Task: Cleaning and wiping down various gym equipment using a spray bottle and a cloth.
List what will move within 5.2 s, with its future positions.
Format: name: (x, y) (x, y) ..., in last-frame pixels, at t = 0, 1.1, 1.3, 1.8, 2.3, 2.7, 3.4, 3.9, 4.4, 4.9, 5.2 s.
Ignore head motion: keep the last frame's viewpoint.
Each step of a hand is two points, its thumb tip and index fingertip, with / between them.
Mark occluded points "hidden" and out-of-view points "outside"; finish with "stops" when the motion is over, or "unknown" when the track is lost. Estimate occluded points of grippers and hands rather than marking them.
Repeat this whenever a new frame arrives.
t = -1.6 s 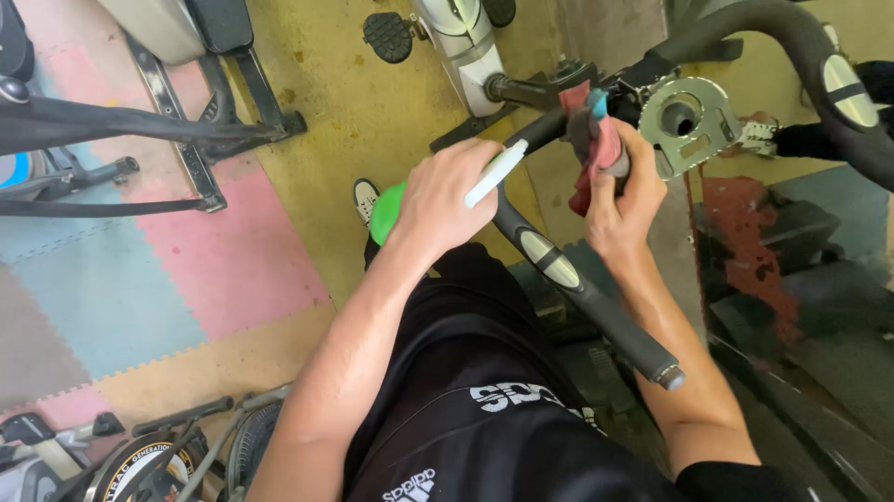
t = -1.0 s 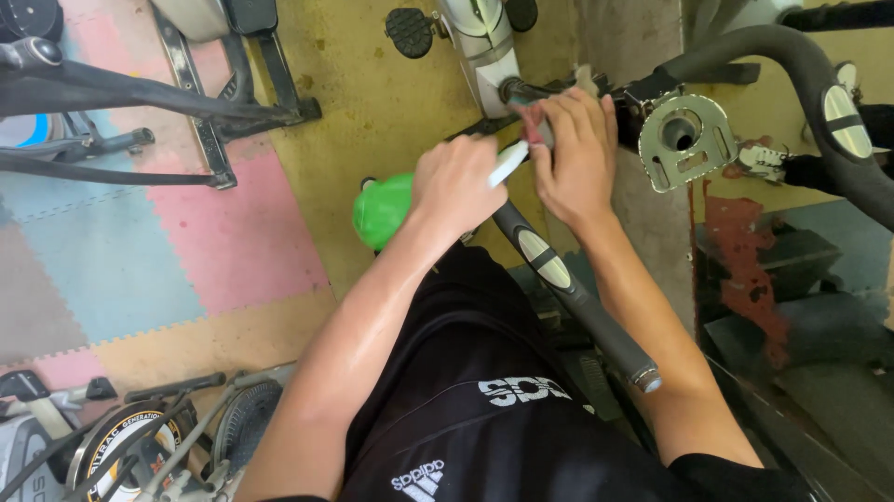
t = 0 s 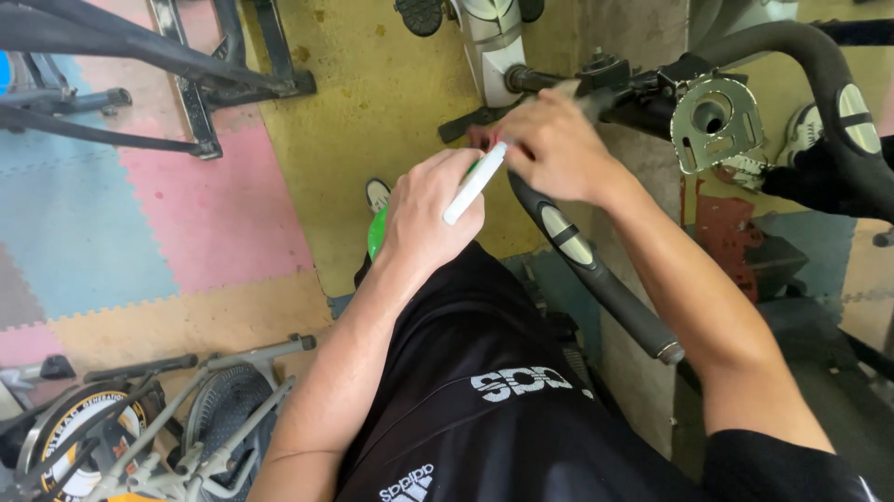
green spray bottle with white nozzle: (426, 209) (398, 220) (401, 227) (432, 243) (485, 278) (507, 297) (497, 263) (494, 266) (486, 259) (431, 247) (337, 265)
pink, blue and grey cloth: (524, 123) (517, 191) (567, 256) (527, 181) (625, 290) (575, 209) (555, 163) (538, 135) (532, 117) (493, 107) (401, 127)
silver exercise bike with black handlebars: (538, 81) (538, 81) (538, 81) (538, 81) (538, 81) (538, 81) (560, 77) (568, 81) (570, 72) (544, 69) (476, 94)
left hand: (469, 182)/(483, 156) (441, 212)/(465, 198) (443, 222)/(469, 208) (472, 225)/(487, 202) (522, 252)/(533, 222) (536, 275)/(536, 207) (513, 244)/(496, 153) (511, 241)/(491, 144) (502, 230)/(524, 170) (449, 223)/(468, 161) (347, 238)/(358, 178)
right hand: (511, 143)/(514, 140) (502, 225)/(498, 182) (584, 296)/(543, 248) (503, 189)/(490, 156) (601, 296)/(567, 279) (573, 238)/(553, 175) (544, 171)/(524, 140) (532, 132)/(501, 135) (516, 113)/(513, 92) (475, 107)/(473, 84) (383, 127)/(386, 110)

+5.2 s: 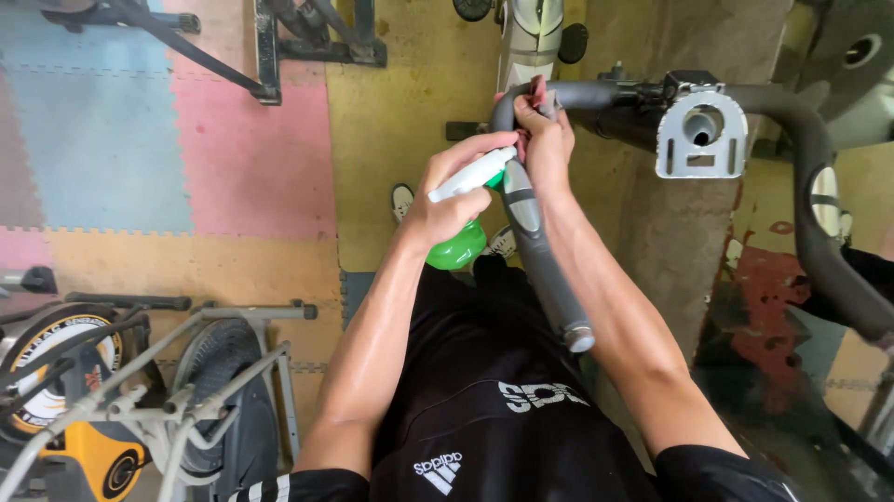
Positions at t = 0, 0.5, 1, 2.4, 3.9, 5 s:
green spray bottle with white nozzle: (461, 220) (317, 181) (320, 189) (496, 236) (573, 263) (648, 258)
pink, blue and grey cloth: (538, 106) (397, 76) (390, 91) (618, 53) (487, 146) (591, 137)
silver exercise bike with black handlebars: (594, 98) (495, 83) (494, 88) (542, 18) stops
left hand: (479, 196)/(512, 138) (327, 155)/(346, 88) (337, 162)/(350, 109) (509, 197)/(498, 146) (584, 225)/(532, 195) (685, 183)/(631, 141)
right hand: (523, 101)/(526, 86) (388, 57)/(396, 43) (381, 79)/(384, 74) (609, 47)/outside (523, 156)/(470, 134) (579, 129)/(540, 129)

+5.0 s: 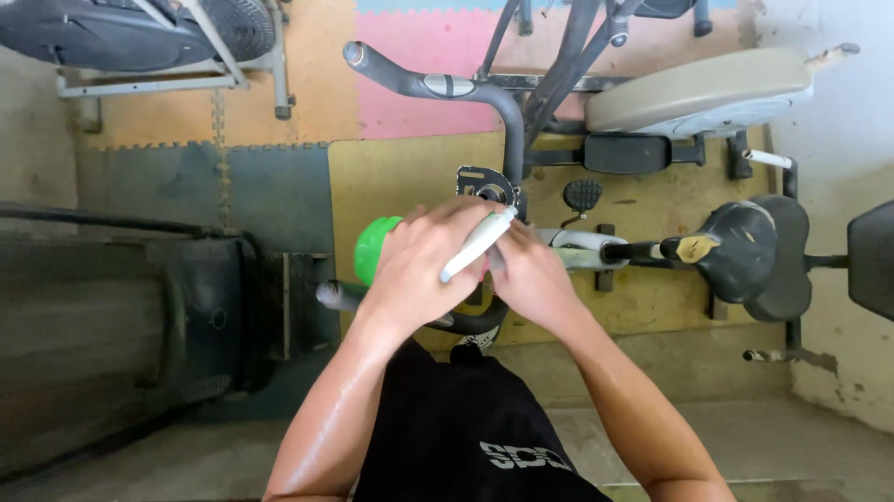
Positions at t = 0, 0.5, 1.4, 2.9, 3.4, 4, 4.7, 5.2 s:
green spray bottle with white nozzle: (419, 248) (449, 329) (461, 344) (520, 333) (510, 350) (488, 373) (377, 394) (317, 385)
pink, blue and grey cloth: (489, 265) (471, 202) (533, 161) (505, 129) (541, 205) (472, 292) (446, 316) (408, 302)
left hand: (475, 262)/(500, 210) (462, 284)/(468, 262) (480, 297)/(484, 283) (519, 281)/(513, 267) (514, 300)/(506, 289) (479, 339)/(471, 316) (384, 363)/(383, 339) (321, 365)/(320, 346)
right hand: (494, 254)/(491, 224) (465, 253)/(448, 200) (525, 169)/(518, 164) (505, 136)/(497, 116) (541, 230)/(536, 203) (469, 286)/(489, 281) (447, 350)/(442, 294) (412, 357)/(404, 303)

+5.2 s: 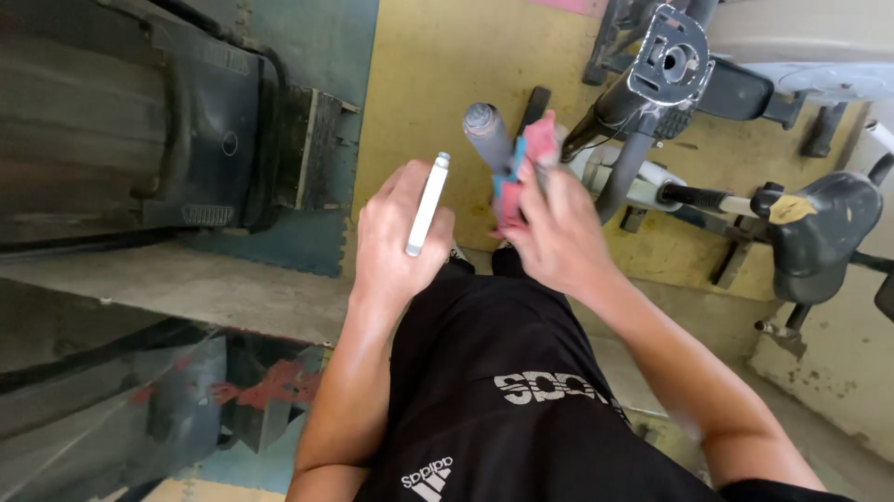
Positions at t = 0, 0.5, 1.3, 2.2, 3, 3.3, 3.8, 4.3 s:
green spray bottle with white nozzle: (422, 230) (430, 235) (448, 252) (610, 276) (644, 249) (643, 236) (646, 227) (633, 225)
pink, blue and grey cloth: (525, 167) (497, 130) (507, 142) (616, 201) (608, 119) (621, 129) (629, 114) (630, 124)
left hand: (431, 209)/(434, 186) (441, 224)/(449, 190) (464, 235)/(464, 214) (625, 251)/(623, 226) (661, 217)/(656, 191) (659, 206)/(659, 178) (657, 217)/(661, 192) (658, 207)/(654, 178)
right hand: (505, 232)/(526, 167) (462, 149)/(501, 85) (462, 156)/(504, 107) (629, 226)/(618, 196) (614, 92)/(617, 70) (620, 127)/(642, 88) (640, 83)/(622, 93) (622, 93)/(612, 107)

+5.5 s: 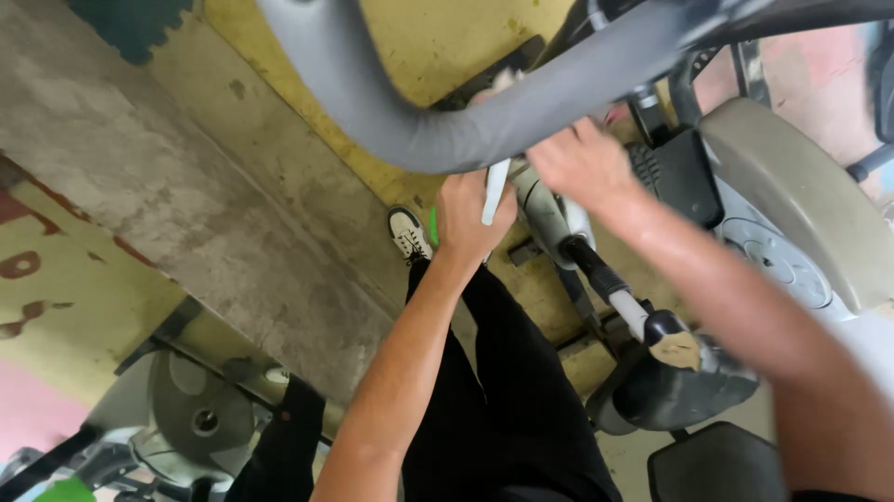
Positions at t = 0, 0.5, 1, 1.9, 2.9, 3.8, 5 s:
green spray bottle with white nozzle: (475, 209) (467, 211) (488, 223) (441, 234) (437, 196) (429, 197) (417, 170)
pink, blue and grey cloth: (559, 112) (549, 100) (540, 90) (524, 83) (494, 90) stops
left hand: (499, 182)/(500, 161) (490, 192)/(491, 163) (513, 201)/(512, 168) (468, 204)/(463, 187) (447, 177)/(444, 161) (447, 163)/(448, 154) (431, 138)/(428, 133)
right hand: (547, 134)/(534, 102) (514, 128)/(500, 99) (566, 102)/(535, 80) (501, 120)/(505, 87) (462, 114)/(468, 89) (471, 110)/(484, 92) (478, 92)/(480, 74)

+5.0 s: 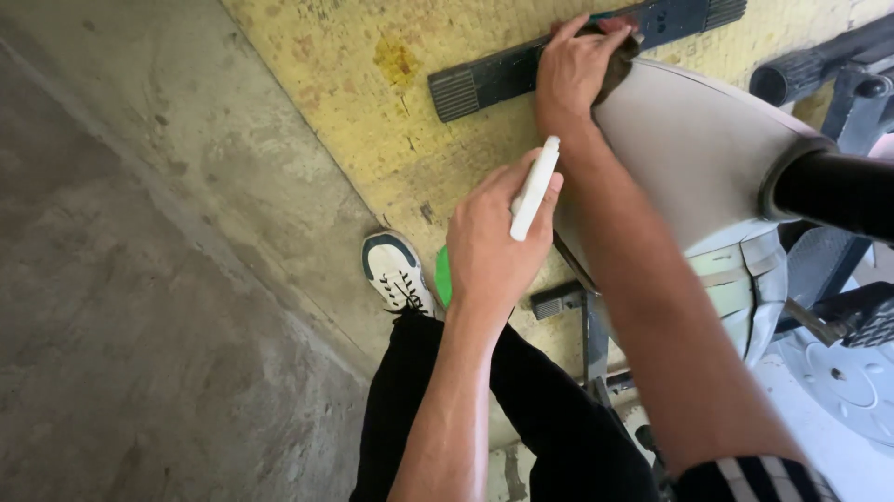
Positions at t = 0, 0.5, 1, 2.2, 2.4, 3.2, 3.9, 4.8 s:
green spray bottle with white nozzle: (496, 237) (495, 226) (483, 232) (470, 240) (482, 237) (492, 238) (480, 243) (503, 342)
pink, blue and grey cloth: (612, 49) (581, 60) (486, 70) (523, 76) (536, 46) (500, 59) (532, 41) (625, 136)
left hand: (558, 176)/(539, 152) (559, 168)/(548, 145) (541, 182)/(531, 164) (526, 188)/(515, 168) (540, 185)/(528, 168) (555, 187)/(538, 167) (539, 192)/(524, 173) (574, 299)/(562, 270)
right hand: (575, 47)/(588, 13) (541, 75)/(548, 31) (475, 103)/(492, 54) (526, 118)/(521, 62) (546, 93)/(561, 26) (497, 98)/(504, 40) (542, 51)/(558, 15) (578, 224)/(577, 163)

